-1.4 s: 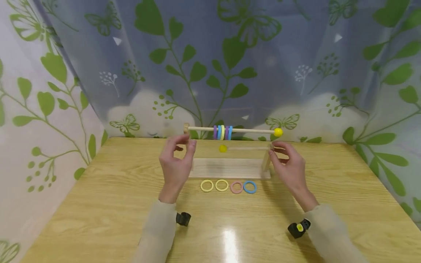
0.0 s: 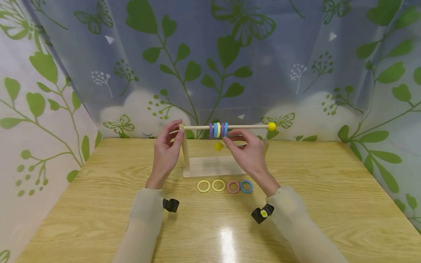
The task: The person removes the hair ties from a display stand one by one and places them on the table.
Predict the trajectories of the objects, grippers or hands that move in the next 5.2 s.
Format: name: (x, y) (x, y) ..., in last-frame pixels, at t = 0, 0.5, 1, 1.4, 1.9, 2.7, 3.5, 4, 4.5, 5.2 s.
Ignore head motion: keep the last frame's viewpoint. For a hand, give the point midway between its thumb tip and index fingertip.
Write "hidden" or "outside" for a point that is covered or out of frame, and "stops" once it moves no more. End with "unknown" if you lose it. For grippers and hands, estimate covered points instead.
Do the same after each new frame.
light blue hair tie: (226, 130) (225, 129) (225, 129) (228, 128) (235, 129) (242, 130) (251, 129) (259, 129) (265, 130) (271, 129)
right hand: (225, 136) (223, 134) (223, 133) (228, 133) (237, 132) (244, 131) (253, 130) (261, 130) (267, 131) (274, 130)

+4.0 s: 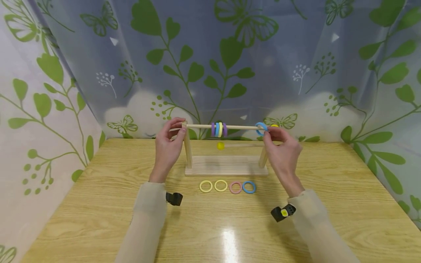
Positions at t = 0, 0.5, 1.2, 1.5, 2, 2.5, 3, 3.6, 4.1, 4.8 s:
light blue hair tie: (262, 129) (268, 130) (273, 129) (276, 129) (280, 134) (279, 144) (277, 152) (274, 163) (272, 173) (263, 187)
right hand: (263, 131) (269, 132) (276, 130) (279, 131) (283, 135) (281, 144) (280, 152) (276, 162) (273, 171) (263, 181)

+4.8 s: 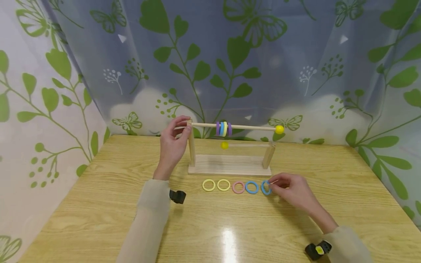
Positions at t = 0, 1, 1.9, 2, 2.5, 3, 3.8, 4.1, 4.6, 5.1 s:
purple hair tie: (230, 129) (230, 129) (230, 129) (230, 129) (230, 129) (230, 129) (230, 129) (231, 129) (233, 129) (241, 129)
right hand: (267, 182) (267, 173) (255, 158) (253, 156) (243, 146) (234, 139) (230, 134) (231, 133) (235, 132) (242, 132)

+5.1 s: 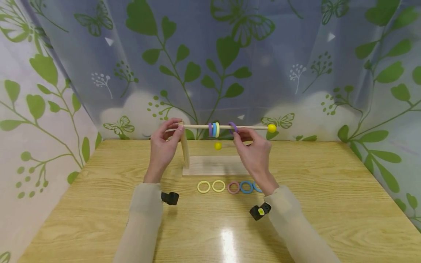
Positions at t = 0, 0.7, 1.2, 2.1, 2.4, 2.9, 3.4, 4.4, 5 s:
purple hair tie: (234, 129) (247, 128) (257, 127) (269, 127) (272, 127) (280, 130) (284, 139) (263, 157) (251, 162)
right hand: (234, 132) (247, 132) (257, 131) (269, 131) (273, 131) (279, 133) (287, 140) (266, 157) (255, 162)

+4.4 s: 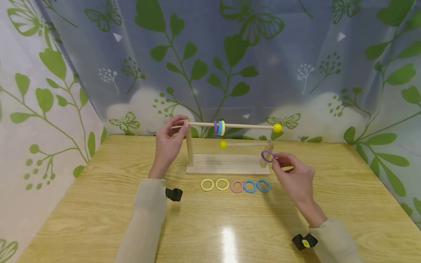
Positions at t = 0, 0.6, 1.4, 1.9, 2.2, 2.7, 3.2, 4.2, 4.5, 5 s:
purple hair tie: (268, 156) (256, 162) (237, 172) (224, 181) (219, 188) (215, 195) stops
right hand: (271, 157) (259, 162) (241, 171) (229, 178) (224, 184) (220, 190) (220, 191) (228, 166) (228, 158) (227, 144)

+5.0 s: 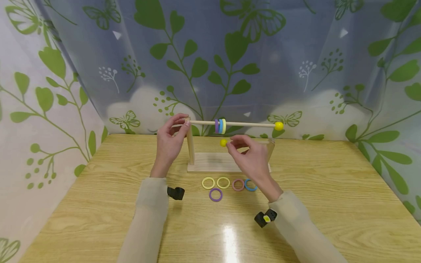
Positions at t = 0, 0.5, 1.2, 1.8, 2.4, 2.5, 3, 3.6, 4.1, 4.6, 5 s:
yellow hair tie: (224, 126) (224, 126) (224, 126) (228, 125) (233, 126) (235, 126) (242, 126) (253, 126) (261, 126) (268, 125) (277, 125)
right hand: (228, 142) (223, 134) (221, 132) (229, 130) (234, 131) (236, 131) (243, 131) (253, 131) (260, 131) (268, 131) (275, 131)

